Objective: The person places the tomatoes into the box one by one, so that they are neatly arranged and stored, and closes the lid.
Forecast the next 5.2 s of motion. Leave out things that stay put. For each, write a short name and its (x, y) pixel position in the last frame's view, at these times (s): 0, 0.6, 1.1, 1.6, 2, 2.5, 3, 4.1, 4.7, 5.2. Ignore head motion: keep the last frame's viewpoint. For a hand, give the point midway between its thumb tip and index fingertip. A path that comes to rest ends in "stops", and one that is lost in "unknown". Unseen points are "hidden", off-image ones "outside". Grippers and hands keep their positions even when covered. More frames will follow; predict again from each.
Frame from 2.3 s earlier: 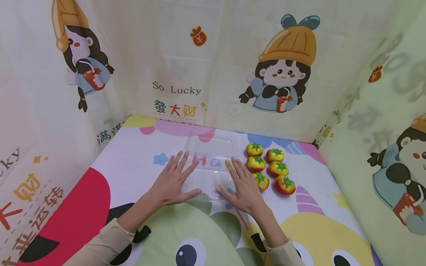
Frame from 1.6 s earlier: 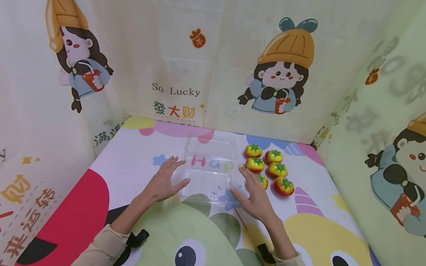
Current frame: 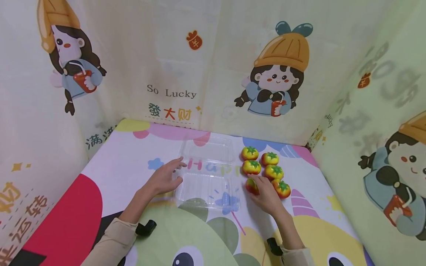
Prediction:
red and yellow tomato: (252, 185) (252, 184) (252, 181) (248, 175) (241, 172) (226, 168) (213, 168) (204, 164) (196, 168) (193, 170)
right hand: (249, 188) (250, 188) (248, 184) (244, 178) (237, 174) (223, 171) (209, 169) (201, 164) (193, 167) (190, 169)

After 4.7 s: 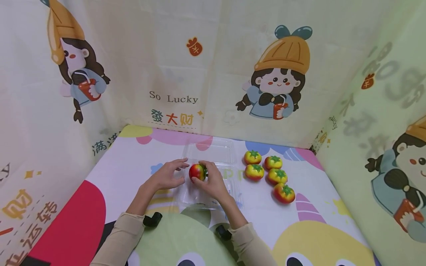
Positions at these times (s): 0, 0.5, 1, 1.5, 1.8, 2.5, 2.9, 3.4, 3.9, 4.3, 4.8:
right hand: (195, 172) (191, 174) (199, 172) (219, 173) (229, 176) (249, 181) (259, 182) (271, 185) (279, 187) (282, 190) (284, 193)

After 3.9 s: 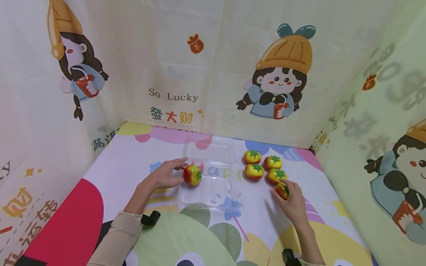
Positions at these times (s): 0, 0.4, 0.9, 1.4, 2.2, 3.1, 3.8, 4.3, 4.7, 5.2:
red and yellow tomato: (282, 191) (284, 192) (286, 193) (284, 192) (272, 186) (256, 178) (241, 176) (230, 178) (221, 181) (211, 185)
right hand: (278, 188) (282, 191) (284, 194) (283, 192) (270, 186) (254, 178) (238, 176) (227, 179) (218, 182) (207, 186)

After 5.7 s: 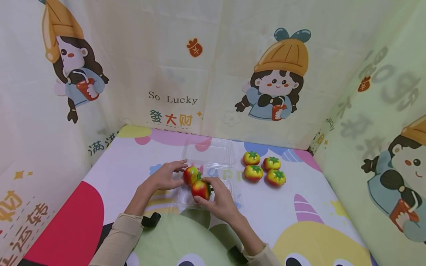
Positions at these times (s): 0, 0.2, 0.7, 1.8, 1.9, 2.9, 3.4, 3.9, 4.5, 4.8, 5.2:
red and yellow tomato: (201, 191) (198, 192) (193, 193) (190, 194) stops
right hand: (197, 191) (194, 192) (189, 193) (205, 186) (207, 185) (226, 176) (235, 173) (241, 171) (245, 170) stops

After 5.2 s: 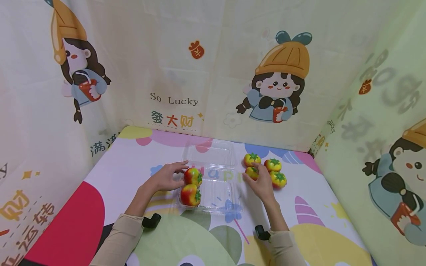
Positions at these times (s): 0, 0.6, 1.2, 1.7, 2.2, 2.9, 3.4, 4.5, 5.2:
red and yellow tomato: (252, 174) (253, 174) (255, 174) (256, 173) (255, 174) (252, 173) (247, 172) (236, 171) (227, 172)
right hand: (249, 171) (251, 171) (254, 173) (255, 174) (254, 175) (252, 173) (246, 172) (235, 171) (226, 173)

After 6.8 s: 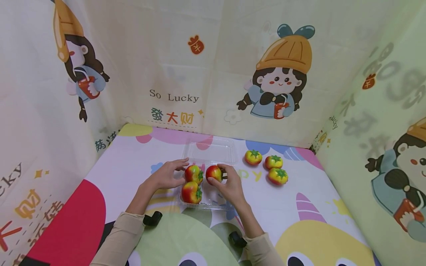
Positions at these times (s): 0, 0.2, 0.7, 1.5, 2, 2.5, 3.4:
right hand: (213, 174) (211, 173) (210, 174) (210, 173) (217, 172) (225, 172) (239, 174)

